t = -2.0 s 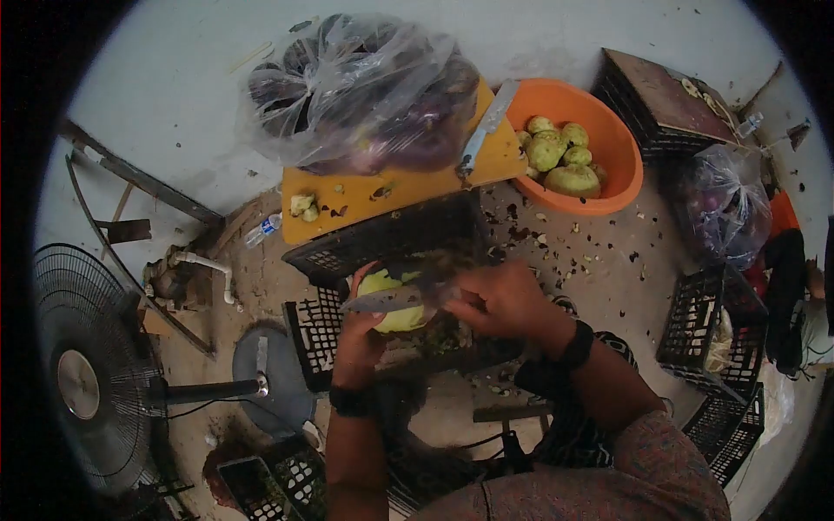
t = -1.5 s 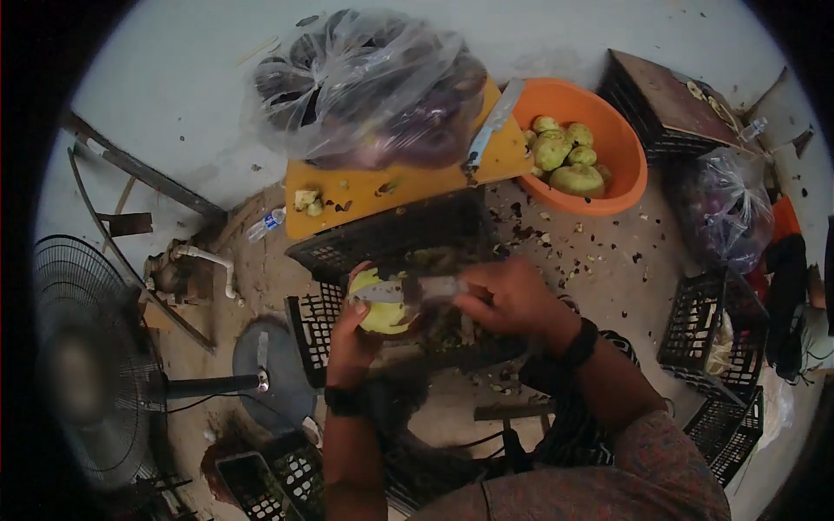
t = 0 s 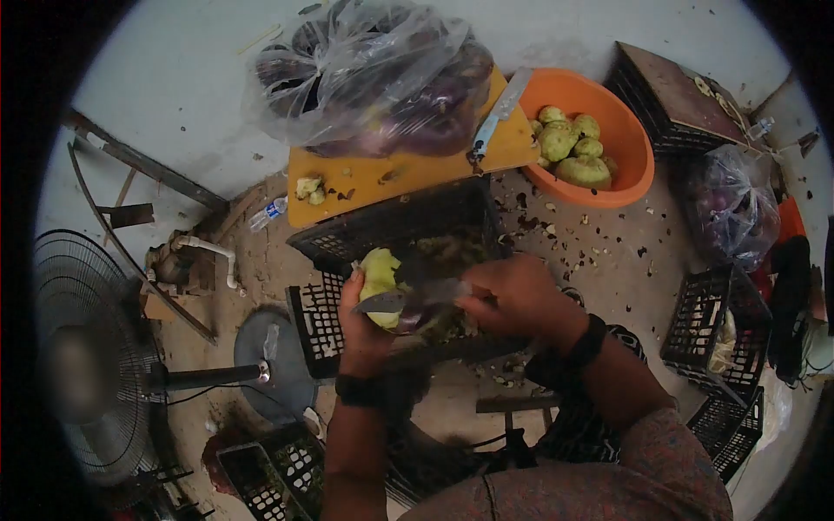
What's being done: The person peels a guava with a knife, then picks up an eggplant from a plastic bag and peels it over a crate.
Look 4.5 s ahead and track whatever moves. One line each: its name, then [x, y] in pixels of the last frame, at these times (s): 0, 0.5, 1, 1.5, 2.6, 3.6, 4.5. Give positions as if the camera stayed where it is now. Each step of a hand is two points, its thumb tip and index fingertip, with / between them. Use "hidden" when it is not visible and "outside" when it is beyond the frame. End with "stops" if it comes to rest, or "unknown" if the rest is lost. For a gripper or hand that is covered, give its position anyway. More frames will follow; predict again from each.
partly peeled eggplant: [388, 290] [395, 287] [396, 290] [384, 302] [391, 274] stops
pointed kitchen knife: [420, 296] [415, 289] [415, 303] [428, 270] [410, 245] [413, 290] [414, 290]
left hand: [353, 268]/[382, 255] [348, 275]/[383, 259] [359, 277]/[389, 263] [347, 286]/[381, 260] [363, 269]/[382, 253] [351, 260]/[387, 247] [354, 262]/[384, 247]
right hand: [463, 305]/[483, 295] [456, 305]/[474, 294] [455, 314]/[472, 301] [470, 289]/[489, 285] [433, 297]/[445, 263] [451, 307]/[460, 294] [452, 306]/[465, 292]

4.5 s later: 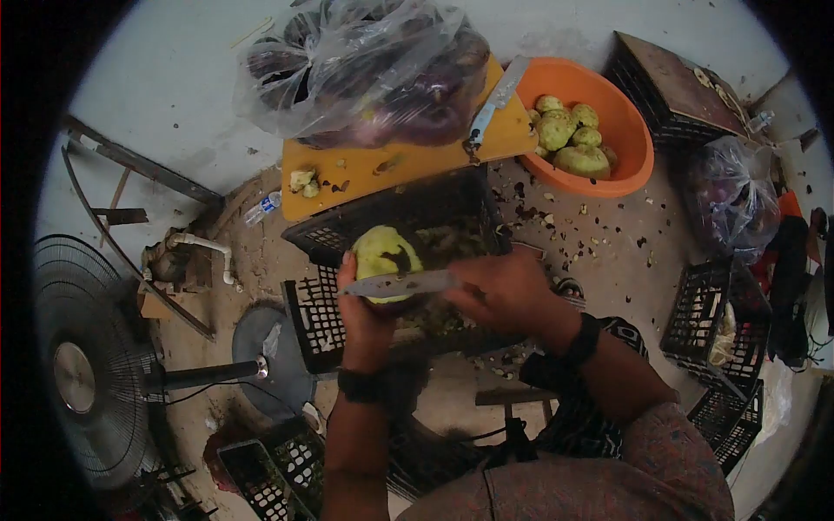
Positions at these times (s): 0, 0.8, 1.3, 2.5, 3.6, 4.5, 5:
partly peeled eggplant: [388, 267] [392, 275] [399, 269] [399, 276] [404, 277] [416, 272] [423, 284]
pointed kitchen knife: [409, 283] [422, 266] [412, 299] [414, 301] [420, 297] [401, 232] [408, 212]
left hand: [347, 255]/[378, 239] [345, 257]/[378, 239] [351, 256]/[389, 239] [359, 260]/[391, 240] [359, 257]/[398, 244] [386, 261]/[391, 242] [384, 267]/[400, 244]
right hand: [449, 299]/[462, 285] [465, 285]/[479, 272] [452, 309]/[464, 296] [454, 311]/[462, 297] [460, 303]/[472, 286] [453, 271]/[458, 253] [440, 261]/[444, 249]

